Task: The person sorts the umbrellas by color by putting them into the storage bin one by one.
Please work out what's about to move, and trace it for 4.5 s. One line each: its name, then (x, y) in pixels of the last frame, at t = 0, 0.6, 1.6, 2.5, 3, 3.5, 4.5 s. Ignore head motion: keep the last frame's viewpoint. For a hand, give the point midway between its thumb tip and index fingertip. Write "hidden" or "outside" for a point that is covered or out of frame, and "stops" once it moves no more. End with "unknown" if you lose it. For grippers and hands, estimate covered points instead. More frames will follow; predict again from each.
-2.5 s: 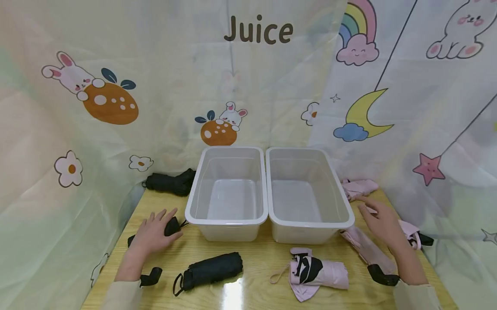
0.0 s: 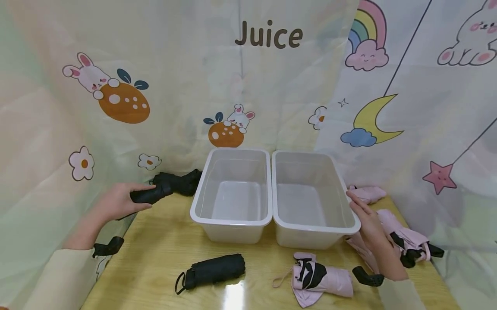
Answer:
black folded umbrella: (142, 197) (186, 164) (232, 173) (241, 181) (243, 182) (245, 184) (241, 188)
left hand: (154, 198) (196, 168) (241, 176) (250, 184) (251, 185) (250, 187) (246, 167)

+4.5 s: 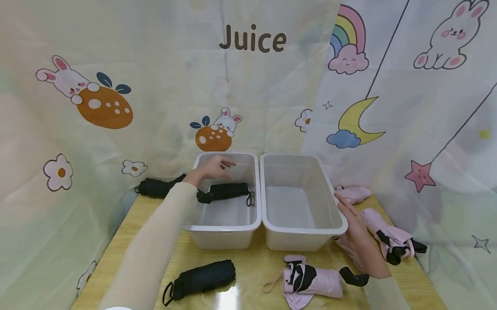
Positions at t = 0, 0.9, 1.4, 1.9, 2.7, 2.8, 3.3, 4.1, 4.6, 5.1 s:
black folded umbrella: (204, 278) (204, 278) (204, 278) (204, 278) (206, 275) (207, 272) (212, 227) (222, 176) (225, 183) (229, 189)
left hand: (235, 171) (184, 221) (202, 274) (209, 281) (213, 278) (213, 276) (218, 231) (228, 178) (232, 182) (236, 190)

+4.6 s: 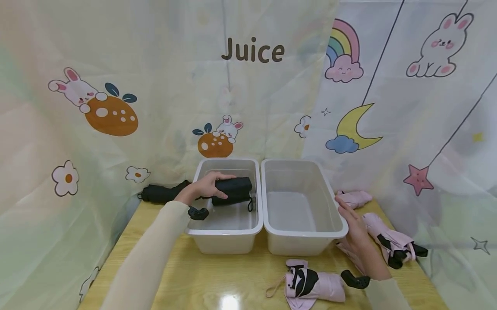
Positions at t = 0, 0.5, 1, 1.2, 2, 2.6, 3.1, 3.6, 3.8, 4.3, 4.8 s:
black folded umbrella: (227, 187) (231, 194) (232, 203) (233, 204) (231, 206) stops
left hand: (234, 187) (238, 195) (238, 204) (238, 205) (237, 207) (235, 208) (236, 204) (231, 170) (217, 162) (181, 160) (170, 180)

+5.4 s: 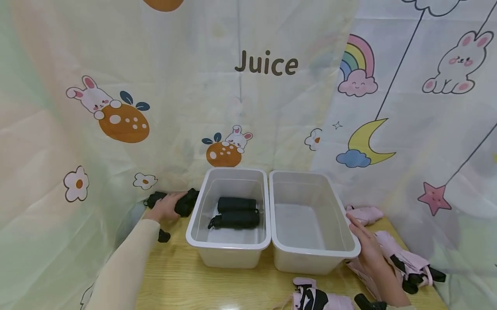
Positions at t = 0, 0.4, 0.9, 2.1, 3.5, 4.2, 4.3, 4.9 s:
black folded umbrella with loose fabric: (172, 202) (170, 206) (170, 215) (163, 211) (233, 190) (237, 192) stops
left hand: (183, 205) (184, 208) (181, 212) (171, 203) (238, 191) (247, 194) stops

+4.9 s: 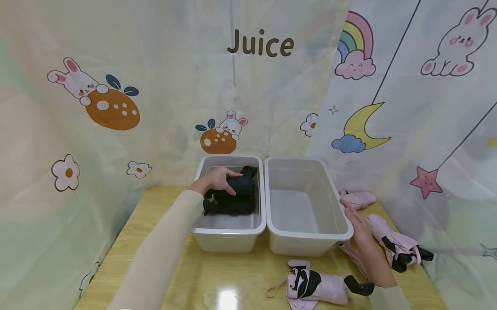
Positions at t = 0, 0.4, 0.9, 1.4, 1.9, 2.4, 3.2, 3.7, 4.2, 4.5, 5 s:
pink folded umbrella: (356, 259) (356, 259) (356, 259) (356, 259) (356, 259) (356, 259) (356, 259) (356, 259) (356, 259) (356, 259) (368, 266)
left hand: (241, 185) (242, 191) (242, 193) (243, 193) (244, 184) (229, 174) (200, 194) (197, 193) stops
right hand: (347, 205) (347, 206) (347, 206) (347, 206) (348, 206) (347, 207) (348, 207) (350, 205) (374, 229) (365, 252) (359, 262)

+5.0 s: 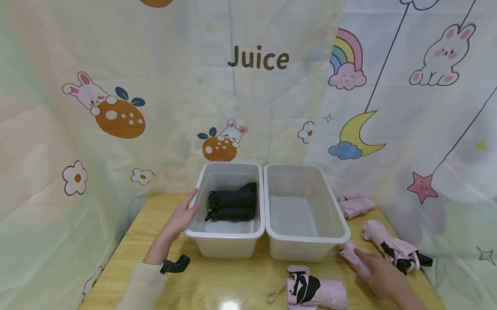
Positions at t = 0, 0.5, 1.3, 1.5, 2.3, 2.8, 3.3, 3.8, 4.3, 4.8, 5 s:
pink folded umbrella: (364, 267) (364, 267) (373, 238) (377, 220) (321, 179) (300, 181) (293, 189) (291, 192) (290, 197) stops
right hand: (357, 266) (357, 268) (371, 237) (374, 217) (314, 175) (296, 176) (288, 186) (288, 192) (288, 197) (286, 200) (285, 201)

